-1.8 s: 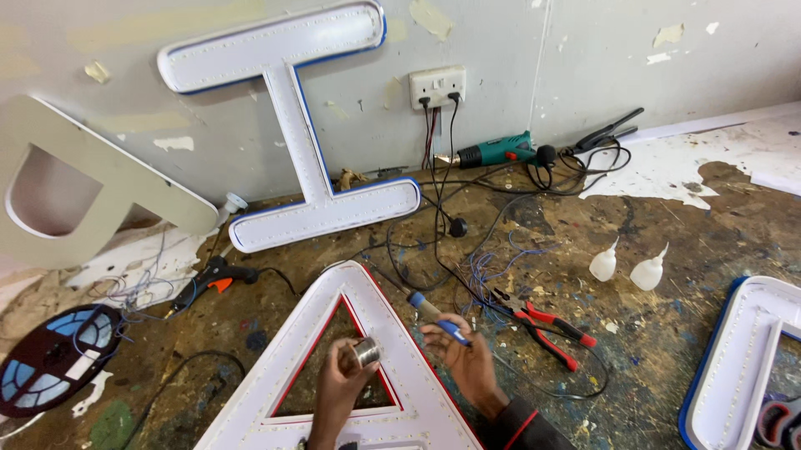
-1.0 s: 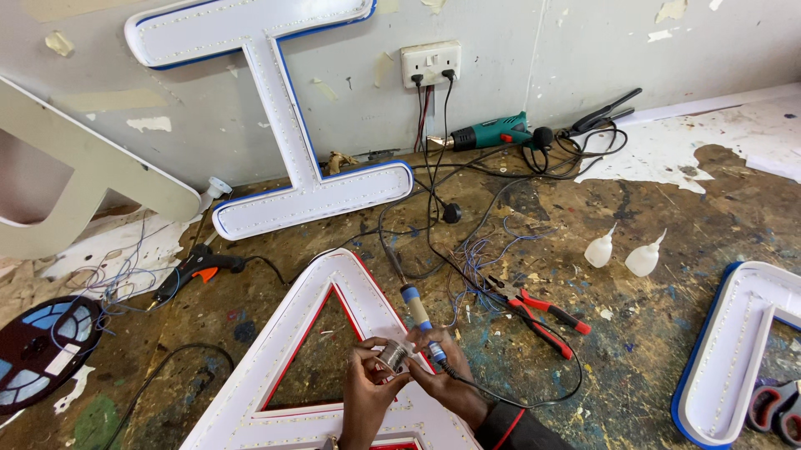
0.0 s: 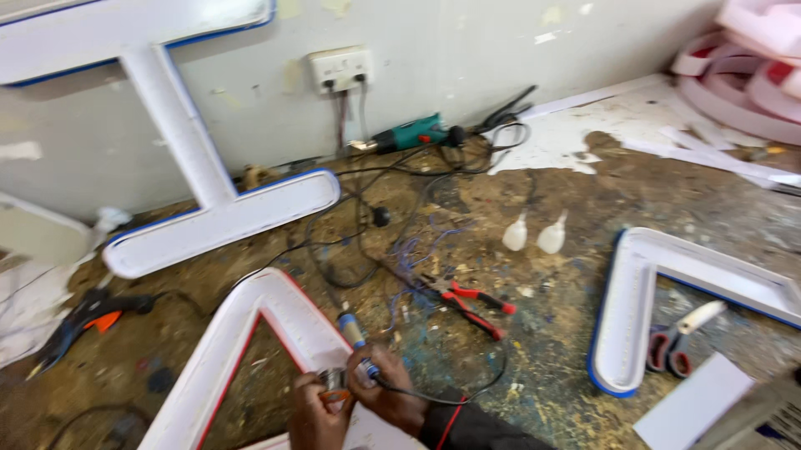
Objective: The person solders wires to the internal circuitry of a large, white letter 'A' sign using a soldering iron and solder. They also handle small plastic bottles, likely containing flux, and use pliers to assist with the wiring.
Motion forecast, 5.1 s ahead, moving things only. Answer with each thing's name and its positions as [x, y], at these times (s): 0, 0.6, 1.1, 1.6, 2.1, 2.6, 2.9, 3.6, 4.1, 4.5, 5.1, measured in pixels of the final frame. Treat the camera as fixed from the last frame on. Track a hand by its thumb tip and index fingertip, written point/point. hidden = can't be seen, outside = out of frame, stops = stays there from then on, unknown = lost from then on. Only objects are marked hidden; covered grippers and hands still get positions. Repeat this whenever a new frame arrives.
blue-handled soldering iron: [355, 337] [373, 317] [402, 292] [417, 280] [408, 292] [407, 297] [404, 299] [405, 299] [403, 301] [413, 298] [437, 301]
orange spool of solder wire: [333, 386] [275, 383] [226, 398] [229, 401] stops
left hand: [354, 392]/[324, 388] [257, 380]/[262, 373] [254, 375]/[237, 380] [251, 397]/[251, 377] [325, 422]/[329, 419] outside [374, 444]/[369, 441] outside/[342, 441] [321, 400]/[310, 419] [324, 408]/[325, 407] [339, 419]/[340, 413]
right hand: [348, 369]/[350, 369] [359, 349]/[372, 338] [388, 323]/[398, 315] [403, 315]/[414, 311] [441, 302]/[420, 290] [439, 295]/[408, 289] [435, 296]/[405, 291] [434, 298]/[404, 293] [432, 293]/[405, 294] [435, 289]/[410, 291] [446, 280]/[432, 298]

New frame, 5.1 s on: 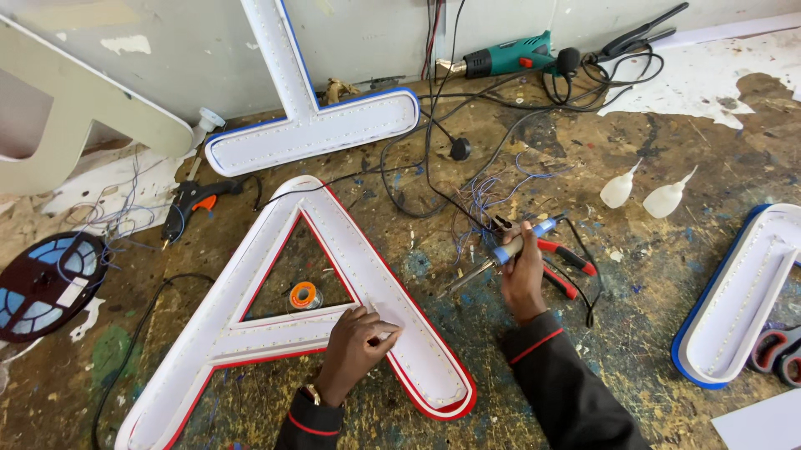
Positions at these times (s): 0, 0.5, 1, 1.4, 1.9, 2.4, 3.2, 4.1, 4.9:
blue-handled soldering iron: [513, 246] [491, 261] [484, 261] [465, 253] [459, 278] [453, 287] [450, 289] [464, 285] [457, 290]
left hand: [396, 333]/[397, 328] [377, 320]/[381, 317] [380, 326]/[383, 320] [384, 325]/[385, 325] [400, 342]/[394, 348] [401, 344]/[395, 350] [407, 353]/[399, 356] [403, 361]/[398, 360] [407, 356]/[400, 355]
right hand: [528, 226]/[508, 241] [500, 241]/[475, 253] [486, 240]/[473, 259] [455, 243]/[461, 251] [448, 264]/[452, 287] [440, 269]/[449, 291] [438, 271]/[444, 296] [453, 270]/[454, 275] [444, 273]/[451, 288]

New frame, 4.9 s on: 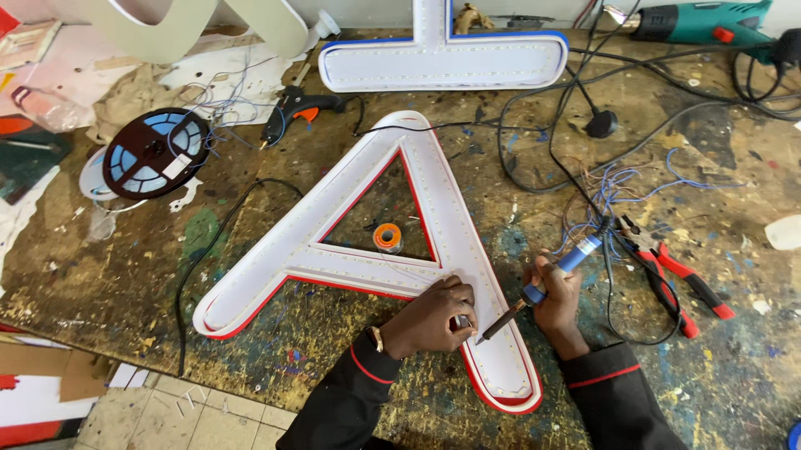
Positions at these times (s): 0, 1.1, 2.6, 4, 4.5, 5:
blue-handled soldering iron: [548, 280] [545, 281] [555, 256] [541, 277] stops
left hand: [477, 330]/[469, 326] [477, 331]/[469, 333] [475, 300]/[471, 305] [483, 327]/[475, 328] stops
right hand: [539, 257]/[541, 275] [539, 259]/[538, 284] [542, 246]/[551, 267] [519, 269]/[525, 286] stops

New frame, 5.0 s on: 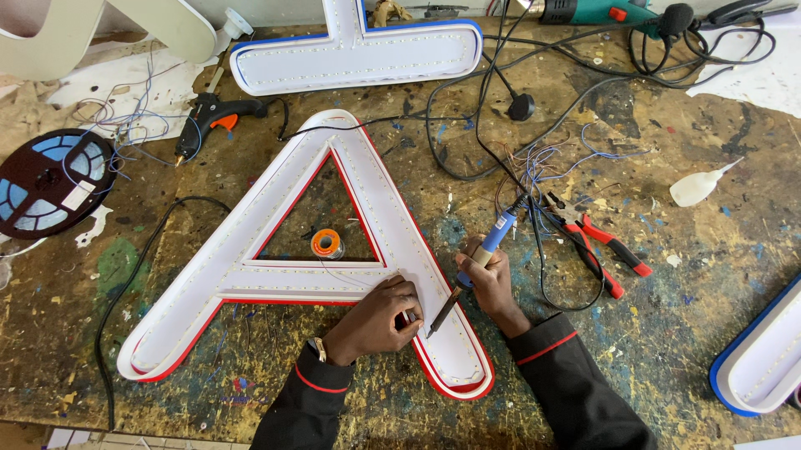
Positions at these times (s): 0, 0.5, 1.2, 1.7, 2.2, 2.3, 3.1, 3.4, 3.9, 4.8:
blue-handled soldering iron: [477, 260] [479, 260] [487, 254] [495, 248] [457, 245] [435, 256] [375, 249] stops
small translucent squeeze bottle: hidden hidden hidden [707, 244] [707, 244] [707, 244] [704, 236] [697, 239] [718, 218] [701, 171]
left hand: [426, 317]/[420, 320] [426, 318]/[419, 320] [421, 322]/[412, 321] [419, 321]/[415, 321] [423, 289]/[420, 248] [414, 274]/[418, 234] [356, 227]/[383, 238] stops
right hand: [457, 252]/[466, 269] [457, 254]/[468, 269] [469, 246]/[478, 257] [481, 243]/[486, 254] [457, 238]/[448, 232] [425, 253]/[422, 242] [681, 230]/[695, 237] [676, 240]/[691, 225] [696, 222]/[711, 222] [655, 173]/[690, 166]

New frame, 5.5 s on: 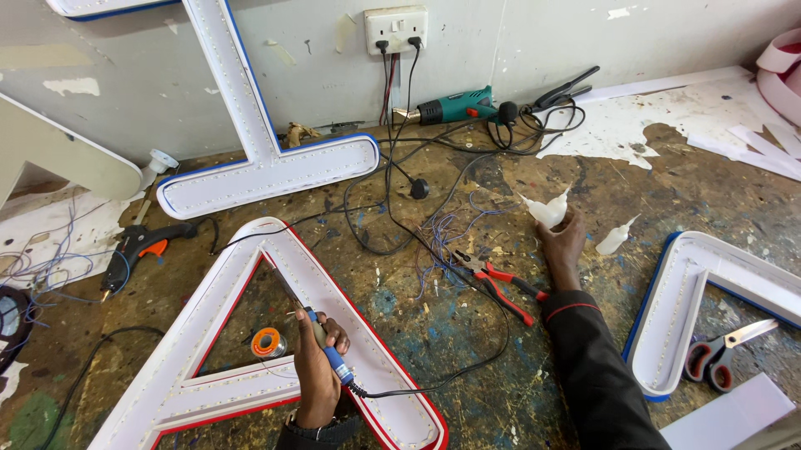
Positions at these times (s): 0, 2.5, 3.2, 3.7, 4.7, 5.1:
blue-handled soldering iron: [320, 335] [318, 339] [321, 340] [319, 341] [395, 316] [474, 276]
left hand: [298, 313]/[324, 322] [300, 317]/[322, 324] [306, 328]/[329, 328] [305, 328]/[327, 329] [387, 316]/[393, 308] [368, 385]/[366, 367]

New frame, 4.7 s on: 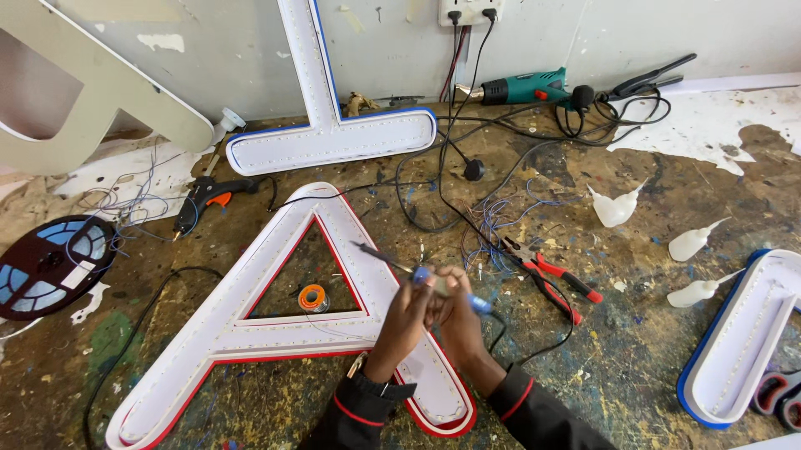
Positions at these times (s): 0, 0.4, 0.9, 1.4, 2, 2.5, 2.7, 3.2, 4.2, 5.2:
blue-handled soldering iron: [438, 285] [522, 259] [484, 302] [468, 309] [471, 316] [484, 311] [479, 314] stops
left hand: [431, 282]/[436, 278] [403, 347]/[403, 331] [406, 363]/[403, 360] [406, 366]/[403, 370] [400, 364]/[384, 358] [405, 362]/[395, 362] [406, 366]/[402, 370] stops
right hand: [452, 276]/[438, 278] [517, 251]/[513, 241] [473, 296]/[474, 304] [455, 305]/[459, 322] [460, 310]/[460, 322] [474, 304]/[474, 316] [469, 302]/[471, 321] [462, 305]/[467, 322] stops

